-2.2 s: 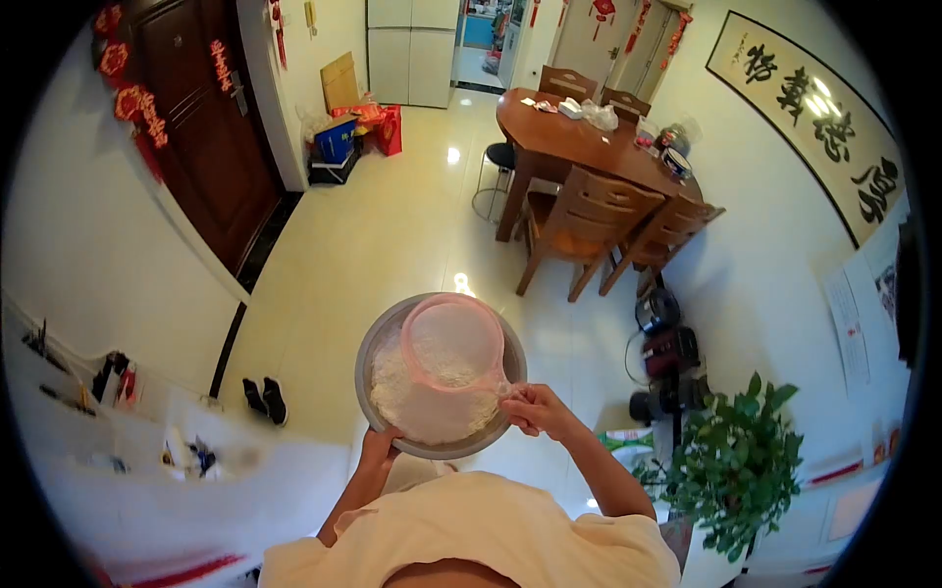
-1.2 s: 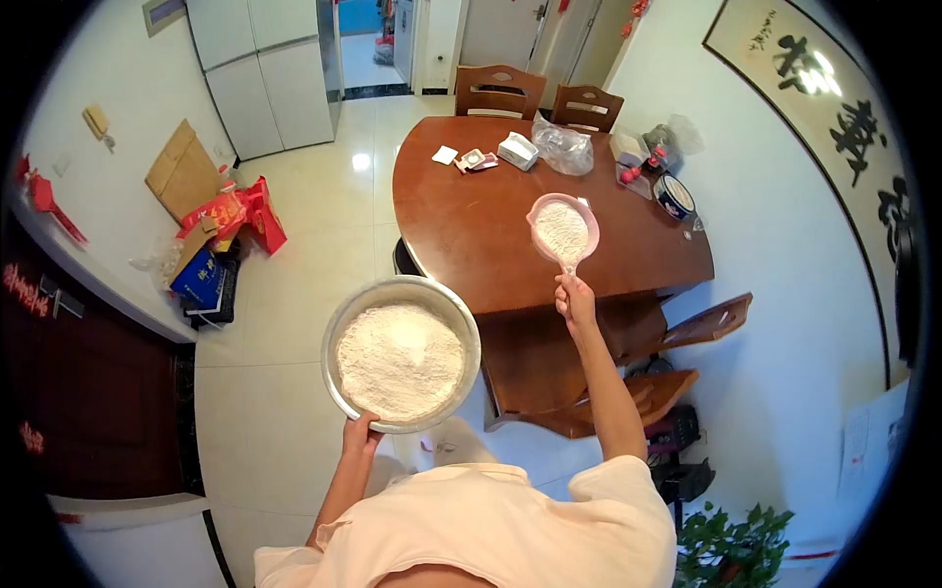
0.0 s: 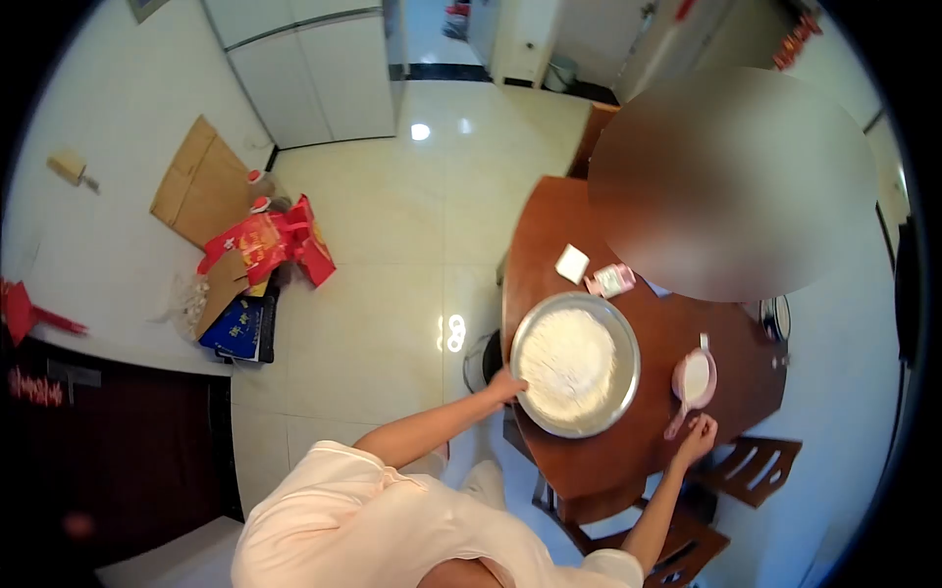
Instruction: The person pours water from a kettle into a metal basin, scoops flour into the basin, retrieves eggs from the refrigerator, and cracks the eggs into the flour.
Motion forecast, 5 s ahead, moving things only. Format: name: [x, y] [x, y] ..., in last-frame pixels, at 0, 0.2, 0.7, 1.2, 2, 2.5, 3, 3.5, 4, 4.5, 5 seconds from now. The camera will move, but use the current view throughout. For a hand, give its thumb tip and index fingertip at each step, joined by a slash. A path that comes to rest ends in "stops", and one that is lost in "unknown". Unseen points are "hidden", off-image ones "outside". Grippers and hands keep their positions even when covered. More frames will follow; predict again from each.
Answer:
metal basin of flour: [575, 365] [571, 358] [554, 308] hidden hidden hidden hidden hidden hidden hidden hidden
white refrigerator door: [247, 18] [247, 18] [247, 18] [247, 18] outside outside [174, 20] outside stops
left hand: [531, 386]/[526, 370] [528, 375]/[519, 358] [373, 173]/[374, 169] [271, 54]/[273, 63] [274, 29]/[284, 28] [249, 40]/[253, 43] [187, 62]/[187, 66] [195, 40]/[191, 40] outside outside outside
right hand: [703, 415]/[699, 417] [640, 387]/[641, 387] [542, 210]/[547, 207] [406, 101]/[410, 101] [368, 53]/[370, 56] [308, 11]/[307, 13] outside outside [268, 2]/[267, 3] [264, 6]/[262, 7] outside

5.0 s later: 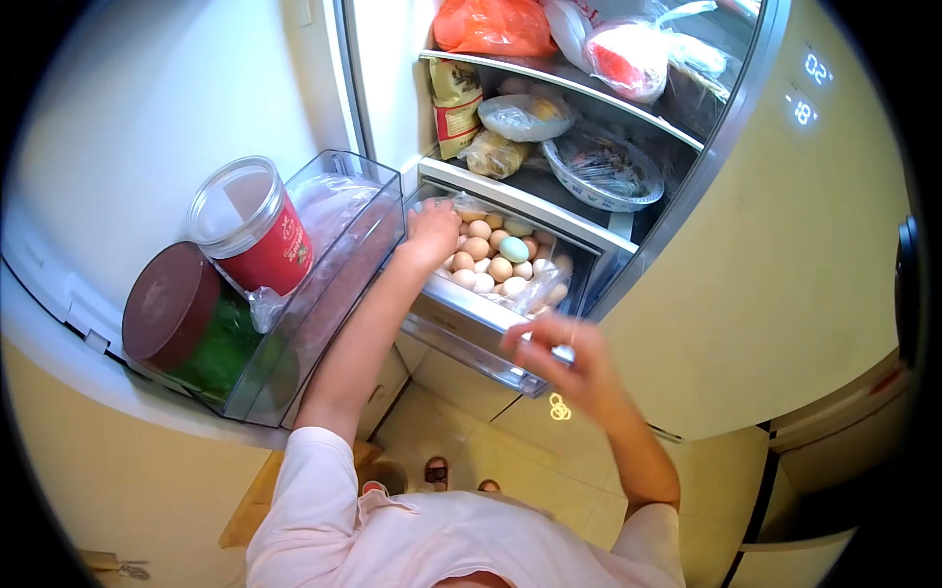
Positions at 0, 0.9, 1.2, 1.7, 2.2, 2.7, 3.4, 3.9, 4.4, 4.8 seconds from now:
clear refrigerator drawer: [483, 320] [483, 320] [483, 320] [483, 320] [483, 320] [483, 320] [483, 320] [476, 314] [471, 301] [478, 268]
brown egg: hidden hidden hidden hidden hidden [497, 242] [563, 367] [447, 371] [451, 362] [477, 307]
brown egg: hidden hidden hidden hidden hidden hidden hidden [484, 227] [511, 229] [301, 438]
clear plastic egg bag: [489, 253] [485, 255] [485, 256] [477, 255] [482, 262] [480, 259] [544, 274] stops
left hand: [451, 232]/[454, 224] [447, 222]/[453, 217] [448, 226]/[453, 218] [444, 217]/[451, 196] [436, 218]/[446, 183] [466, 216]/[470, 212] [478, 255]/[466, 239] [481, 258]/[468, 238] [511, 245]/[499, 219] [324, 451]/[278, 424]
right hand: [520, 347]/[513, 336] [456, 265]/[467, 252] [492, 238]/[493, 228] [492, 232]/[490, 229] [452, 249]/[451, 236] [499, 256]/[513, 236] [564, 380]/[556, 354] [454, 387]/[455, 355] [460, 377]/[458, 348] [477, 319]/[489, 299]

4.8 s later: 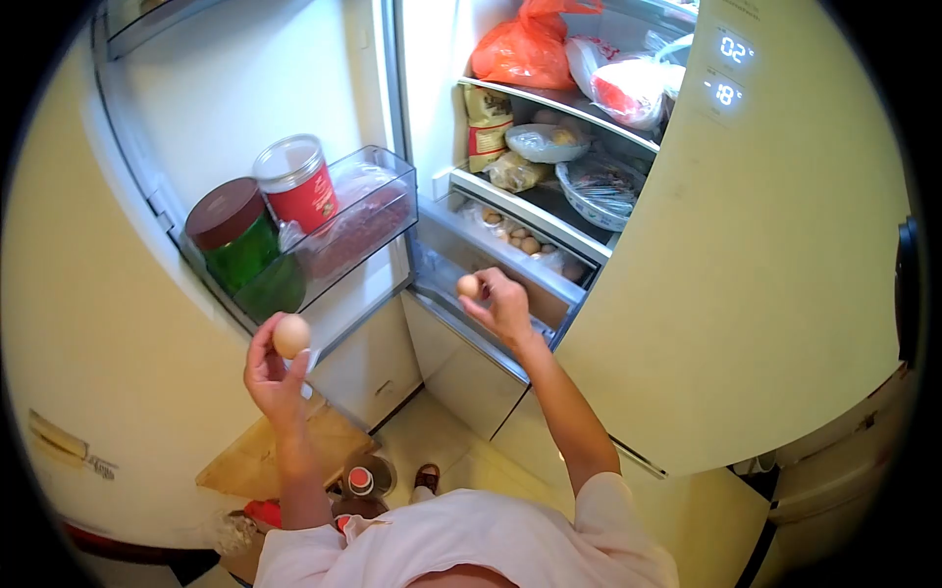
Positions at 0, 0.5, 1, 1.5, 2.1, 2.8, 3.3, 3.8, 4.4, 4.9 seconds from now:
white refrigerator door: [258, 140] [258, 140] [240, 169] [472, 327] hidden hidden hidden hidden hidden hidden
clear refrigerator drawer: [493, 276] [519, 245] [535, 258] [535, 258] hidden hidden hidden hidden hidden hidden
brown egg: [468, 287] [506, 242] [477, 436] [582, 552] hidden hidden hidden hidden hidden hidden
brown egg: [291, 335] [174, 332] [188, 326] [372, 399] outside hidden hidden hidden hidden hidden
left hand: [305, 351]/[278, 319] [173, 340]/[174, 318] [179, 338]/[190, 307] [369, 399]/[380, 370] outside unknown
right hand: [466, 297]/[479, 282] [501, 243]/[517, 247] [485, 431]/[485, 428] [597, 570]/[590, 546] unknown

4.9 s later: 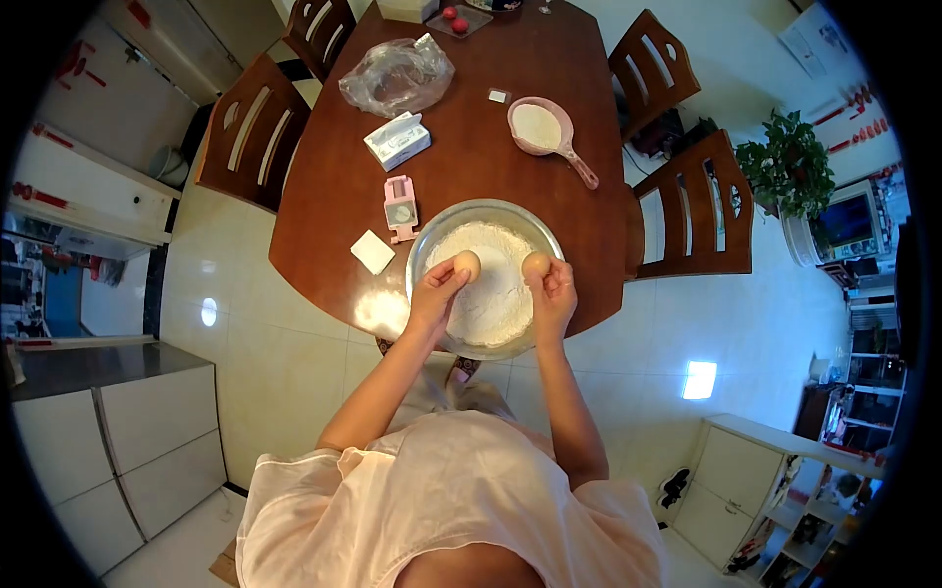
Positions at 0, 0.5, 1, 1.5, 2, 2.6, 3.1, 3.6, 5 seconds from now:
brown egg: [536, 266] [517, 269] [517, 272] [524, 274] [512, 270] [507, 284] [509, 285] [506, 292] [486, 314]
brown egg: [467, 266] [490, 268] [473, 269] [476, 267] [485, 268] [483, 278] [485, 279] [489, 279] [459, 301]
left hand: [466, 272]/[467, 258] [488, 275]/[487, 261] [480, 264]/[488, 256] [479, 269]/[481, 259] [486, 283]/[486, 263] [483, 288]/[482, 273] [478, 291]/[484, 276] [473, 282]/[477, 274] [456, 291]/[468, 285]
right hand: [527, 271]/[542, 254] [514, 277]/[520, 264] [531, 265]/[519, 264] [507, 272]/[505, 264] [492, 279]/[499, 265] [487, 286]/[488, 270] [493, 289]/[492, 271] [500, 292]/[496, 271] [468, 313]/[472, 288]

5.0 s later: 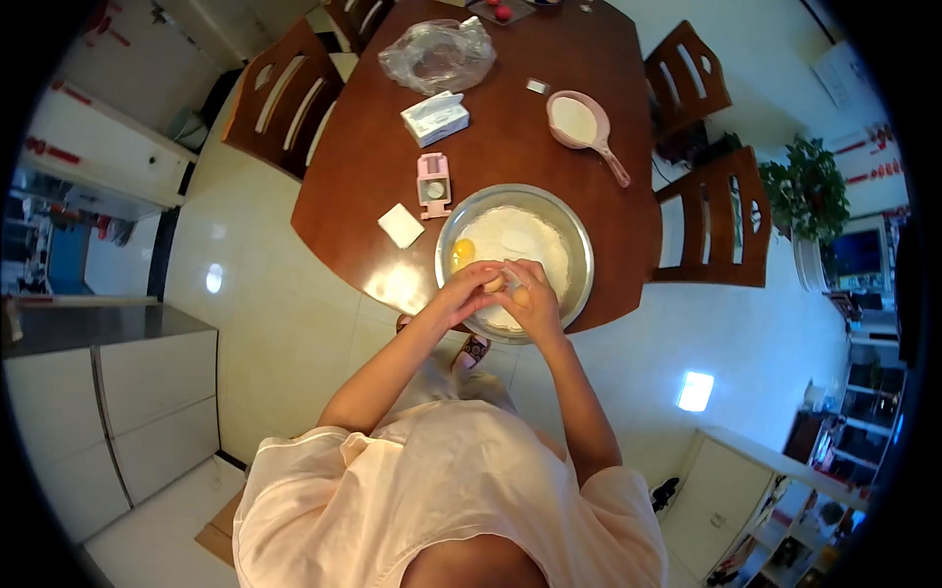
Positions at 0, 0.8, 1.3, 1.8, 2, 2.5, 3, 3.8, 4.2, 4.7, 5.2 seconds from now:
brown egg: [521, 295] [600, 291] [615, 283] [529, 268] [520, 264] [513, 264] [508, 263] [539, 267] [549, 272] [534, 273] [500, 268]
brown egg: [493, 281] [438, 284] [464, 293] [505, 272] [495, 266] [489, 265] [486, 263] hidden hidden [493, 278] [474, 291]
left hand: [492, 270]/[503, 265] [437, 275]/[441, 269] [463, 278]/[468, 278] [525, 283]/[529, 253] [514, 280]/[516, 254] [509, 277]/[509, 256] [503, 274]/[502, 255] [504, 260]/[517, 243] [507, 273]/[516, 246] [510, 288]/[514, 264] [490, 274]/[498, 265]
right hand: [503, 293]/[510, 268] [594, 299]/[607, 285] [608, 289]/[623, 276] [535, 265]/[532, 258] [525, 271]/[524, 254] [516, 276]/[516, 253] [509, 272]/[511, 250] [549, 281]/[540, 251] [553, 286]/[549, 258] [549, 283]/[550, 257] [509, 277]/[510, 252]

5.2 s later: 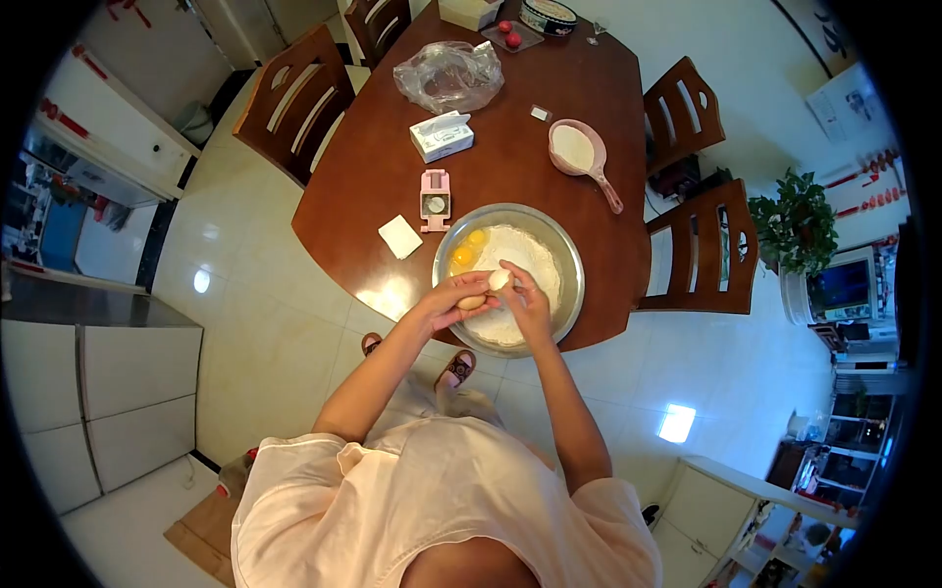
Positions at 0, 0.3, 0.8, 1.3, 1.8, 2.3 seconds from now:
metal basin of flour: [508, 279] [508, 279] [508, 279] [494, 274] [319, 231] [153, 212]
brown egg: [497, 279] [460, 284] [428, 254] [414, 255] [231, 240] [109, 232]
brown egg: [471, 300] [444, 301] [420, 273] [406, 276] [228, 263] [110, 245]
left hand: [488, 284]/[495, 277] [462, 288]/[466, 282] [433, 257]/[435, 252] [414, 257]/[415, 253] [226, 241]/[233, 236] [107, 233]/[111, 232]
right hand: [505, 288]/[508, 264] [502, 312]/[520, 277] [584, 287]/[588, 277] [569, 275]/[578, 256] [369, 197]/[385, 171] [162, 170]/[175, 157]

